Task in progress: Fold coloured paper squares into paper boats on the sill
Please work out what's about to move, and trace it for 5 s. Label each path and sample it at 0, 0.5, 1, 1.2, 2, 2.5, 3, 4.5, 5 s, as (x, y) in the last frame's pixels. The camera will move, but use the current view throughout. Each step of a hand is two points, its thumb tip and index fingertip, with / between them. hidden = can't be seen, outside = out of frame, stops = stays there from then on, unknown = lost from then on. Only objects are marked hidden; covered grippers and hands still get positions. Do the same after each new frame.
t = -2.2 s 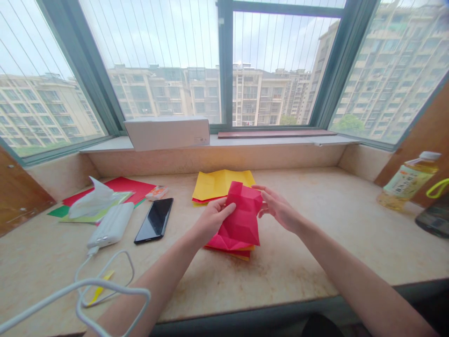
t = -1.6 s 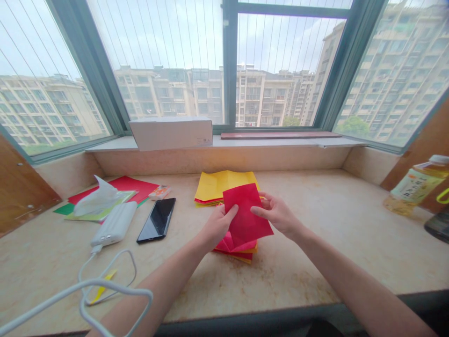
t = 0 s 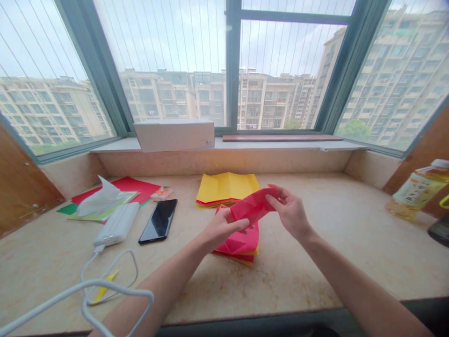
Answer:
creased red paper sheet: (253, 207) (248, 240) (243, 229) (243, 229) (253, 232) (245, 212) (253, 211) (249, 220) (244, 221)
left hand: (249, 219)/(254, 217) (256, 234)/(256, 236) (249, 214)/(251, 213) (249, 215)/(250, 210) (251, 228)/(250, 232) (240, 206)/(242, 204) (252, 219)/(252, 220) (252, 215)/(254, 219) (246, 209)/(242, 209)
right hand: (266, 196)/(266, 186) (250, 217)/(247, 205) (254, 216)/(246, 199) (252, 218)/(242, 212) (252, 215)/(249, 213) (251, 216)/(248, 206) (257, 207)/(258, 203) (254, 209)/(251, 207) (249, 224)/(244, 203)

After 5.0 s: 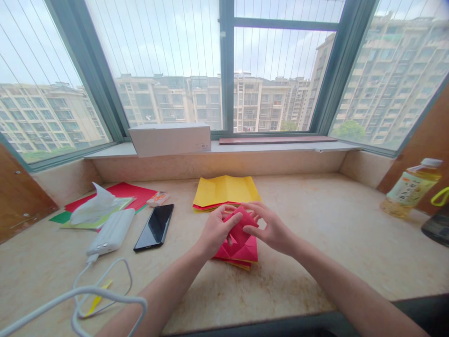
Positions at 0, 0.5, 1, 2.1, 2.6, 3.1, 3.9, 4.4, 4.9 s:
left hand: (242, 212)/(239, 213) (245, 218)/(241, 209) (242, 217)/(236, 210) (242, 220)/(243, 209) (247, 224)/(247, 219) (243, 215)/(239, 215) (245, 220)/(243, 218) (239, 213)/(244, 219) (243, 222)/(238, 225)
right hand: (245, 228)/(240, 206) (253, 216)/(245, 205) (255, 214)/(249, 198) (254, 212)/(253, 211) (252, 217)/(252, 215) (250, 218)/(240, 206) (249, 216)/(241, 211) (250, 213)/(243, 208) (253, 219)/(246, 203)

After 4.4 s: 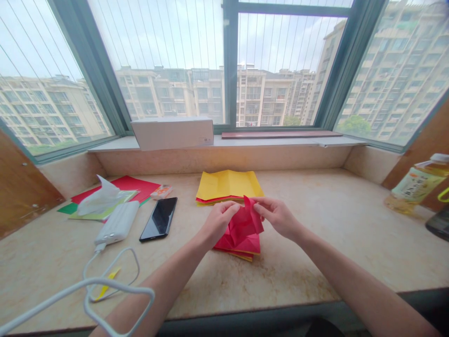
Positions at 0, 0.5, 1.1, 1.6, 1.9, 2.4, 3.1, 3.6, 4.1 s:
left hand: (243, 206)/(247, 212) (246, 215)/(241, 218) (249, 212)/(249, 219) (247, 209)/(250, 213) (247, 208)/(250, 208) (244, 206)/(245, 211) (246, 206)/(245, 211) (246, 206)/(246, 211) (248, 210)/(246, 211)
right hand: (253, 207)/(246, 202) (256, 212)/(249, 197) (251, 215)/(244, 205) (252, 210)/(248, 199) (245, 218)/(248, 191) (248, 217)/(249, 192) (247, 214)/(251, 190) (247, 215)/(247, 195) (248, 213)/(251, 191)

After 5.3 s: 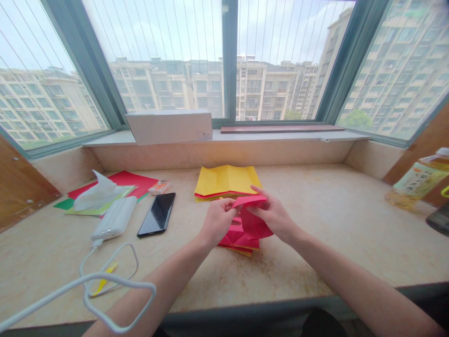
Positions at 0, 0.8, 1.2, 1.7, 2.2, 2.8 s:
creased red paper sheet: (253, 217) (256, 217) (257, 218) (252, 214) (250, 229) (251, 228)
left hand: (245, 206)/(246, 207) (247, 200)/(251, 211) (248, 201)/(251, 210) (252, 210)/(252, 209) (248, 222)/(250, 229) (254, 219)/(245, 228)
right hand: (248, 206)/(250, 188) (251, 207)/(253, 183) (251, 207)/(251, 184) (252, 203)/(249, 196) (257, 204)/(247, 208) (252, 208)/(248, 204)

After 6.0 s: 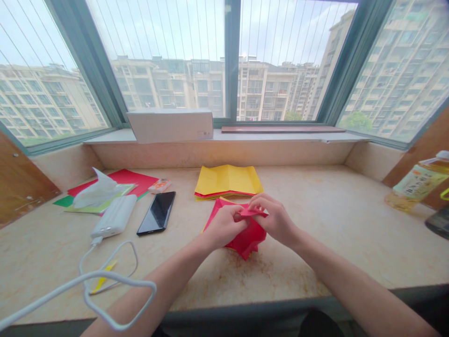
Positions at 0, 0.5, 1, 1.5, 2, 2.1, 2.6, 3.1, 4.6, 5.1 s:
creased red paper sheet: (249, 231) (247, 225) (246, 222) (244, 211) (255, 212) (255, 213) (253, 210) (255, 213) (251, 214) (259, 210)
right hand: (252, 212)/(248, 213) (255, 213)/(240, 207) (253, 212)/(239, 207) (259, 204)/(254, 187) (260, 198)/(261, 198) (258, 200)/(258, 199) (257, 206)/(249, 198) (257, 204)/(251, 196) (255, 210)/(248, 203) (260, 197)/(253, 197)

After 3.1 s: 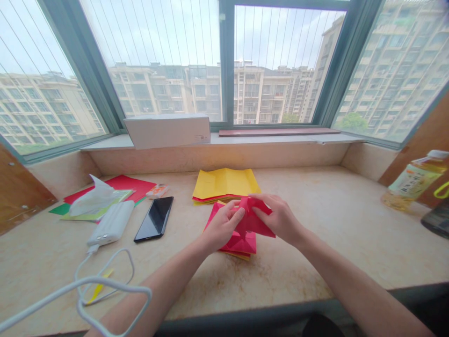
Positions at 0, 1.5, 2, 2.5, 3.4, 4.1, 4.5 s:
creased red paper sheet: (253, 216) (248, 218) (256, 213) (244, 224) (239, 220) (239, 216) (238, 216)
left hand: (246, 208)/(249, 206) (244, 205)/(248, 198) (251, 221)/(242, 189) (248, 217)/(241, 198) (246, 224)/(244, 209) (245, 220)/(244, 206) (245, 216)/(244, 207)
right hand: (254, 207)/(248, 199) (252, 213)/(245, 207) (257, 201)/(250, 200) (253, 208)/(247, 194) (256, 205)/(250, 206) (258, 207)/(251, 211) (259, 209)/(252, 215)

